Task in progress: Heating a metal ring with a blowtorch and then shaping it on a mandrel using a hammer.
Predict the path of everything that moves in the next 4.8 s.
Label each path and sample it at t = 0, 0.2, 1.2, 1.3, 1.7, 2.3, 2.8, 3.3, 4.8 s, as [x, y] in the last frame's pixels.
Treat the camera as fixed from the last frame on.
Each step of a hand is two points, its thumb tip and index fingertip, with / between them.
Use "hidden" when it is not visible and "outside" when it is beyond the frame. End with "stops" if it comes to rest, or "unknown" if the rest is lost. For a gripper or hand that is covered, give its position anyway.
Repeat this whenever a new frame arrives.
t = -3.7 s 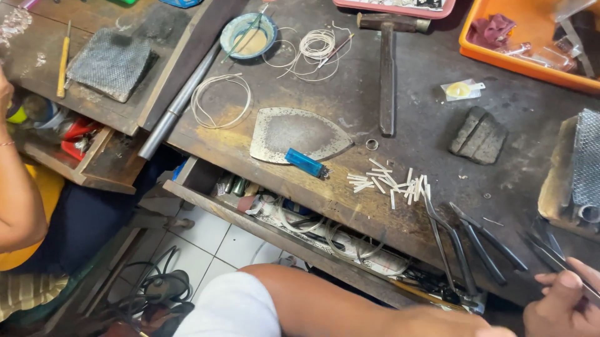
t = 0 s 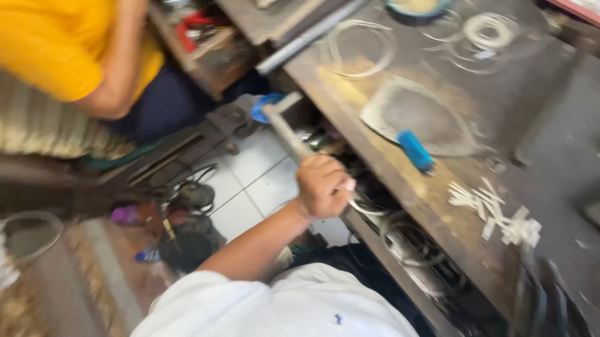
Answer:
small white lump: hidden hidden [349, 66] [349, 66] [349, 66] [349, 67] outside outside outside
left hand: [352, 184]/[346, 185] [353, 177]/[348, 182] [379, 179]/[366, 187] [378, 171]/[367, 182] [340, 91]/[338, 98] [351, 77]/[349, 62] outside outside [449, 226]/[473, 215]
right hand: outside/[599, 294] outside outside outside/[496, 333] outside/[457, 325] [468, 327]/[471, 316] outside/[498, 335] outside outside

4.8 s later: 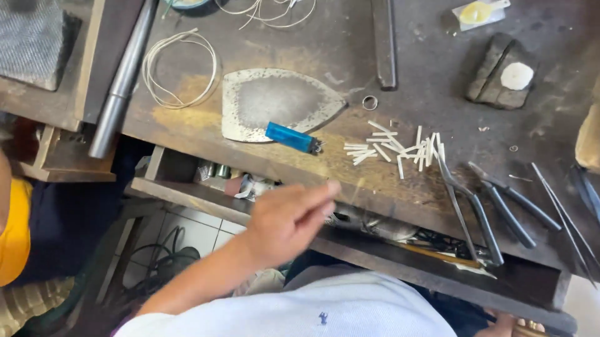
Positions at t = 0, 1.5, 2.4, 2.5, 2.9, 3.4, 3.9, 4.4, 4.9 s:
long silver tweezers: [564, 220] [564, 220] [564, 220] [564, 220] [564, 220] [564, 220] [564, 220] [574, 203] [566, 192]
blue lighter: [292, 139] outside outside outside outside [266, 105] [292, 103] stops
left hand: [331, 206]/[334, 191] outside outside outside outside [256, 114]/[258, 93] [517, 188]/[523, 192] [566, 181]/[551, 181] [594, 213]/outside
right hand: [507, 305]/[527, 308] outside outside outside outside outside outside [580, 318]/[581, 319] outside

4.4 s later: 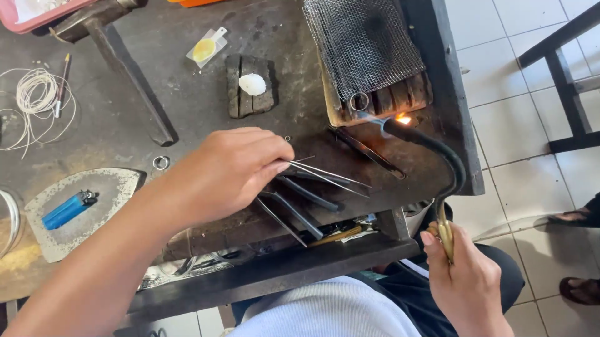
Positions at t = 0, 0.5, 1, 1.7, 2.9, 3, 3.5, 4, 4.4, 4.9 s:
long silver tweezers: [317, 173] [308, 167] [340, 73] [302, 64] [289, 91] [285, 96] [285, 99] [282, 105] stops
curved black and brass blowtorch: [455, 185] [500, 182] [561, 188] [539, 196] [491, 203] [487, 205] [496, 212] [495, 213] [486, 213] [491, 214]
left hand: [287, 166]/[284, 168] [319, 179]/[329, 166] [360, 92]/[364, 80] [332, 66]/[328, 73] [312, 91]/[313, 101] [309, 97]/[310, 101] [305, 96]/[304, 101] [305, 100]/[305, 101] [305, 98]/[306, 105] [307, 99]/[307, 100]
right hand: [429, 238]/[439, 236] [446, 232]/[450, 230] [470, 229]/[470, 230] [460, 236]/[464, 234] [435, 244]/[440, 237] stops

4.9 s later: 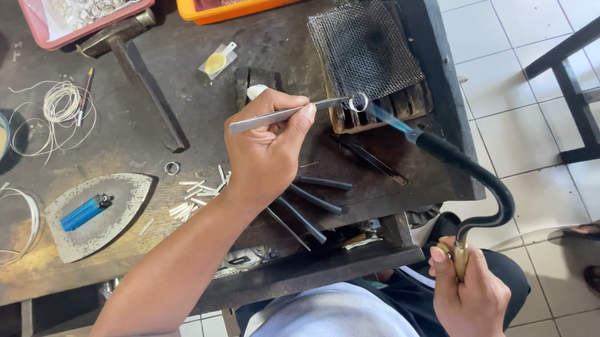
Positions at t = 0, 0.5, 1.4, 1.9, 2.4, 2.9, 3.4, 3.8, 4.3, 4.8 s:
long silver tweezers: [289, 113] [289, 114] [196, 132] [225, 119] [232, 124] [234, 125] [228, 119] [247, 117] [294, 126] [293, 128]
curved black and brass blowtorch: [496, 220] [495, 219] [509, 232] [509, 229] [509, 230] [509, 229] [510, 227] [521, 207] [486, 207] [480, 212]
wide silver ring: [358, 102] [358, 101] [209, 84] [223, 82] [231, 83] [232, 83] [232, 81] [324, 105] [367, 107] [364, 107]
left hand: [310, 107]/[310, 108] [311, 107]/[311, 108] [199, 124]/[205, 127] [227, 121]/[231, 122] [234, 115]/[237, 123] [235, 114]/[236, 124] [227, 110]/[228, 113] [262, 114]/[262, 118] [307, 122]/[305, 122] [308, 125]/[308, 126]
right hand: [440, 251]/[447, 243] [438, 250]/[445, 244] [464, 233]/[472, 236] [457, 227]/[455, 251] [459, 227]/[461, 248] [464, 224]/[465, 242] [465, 227]/[469, 237] [448, 241]/[453, 238] [438, 246]/[443, 239] [433, 246]/[444, 240]

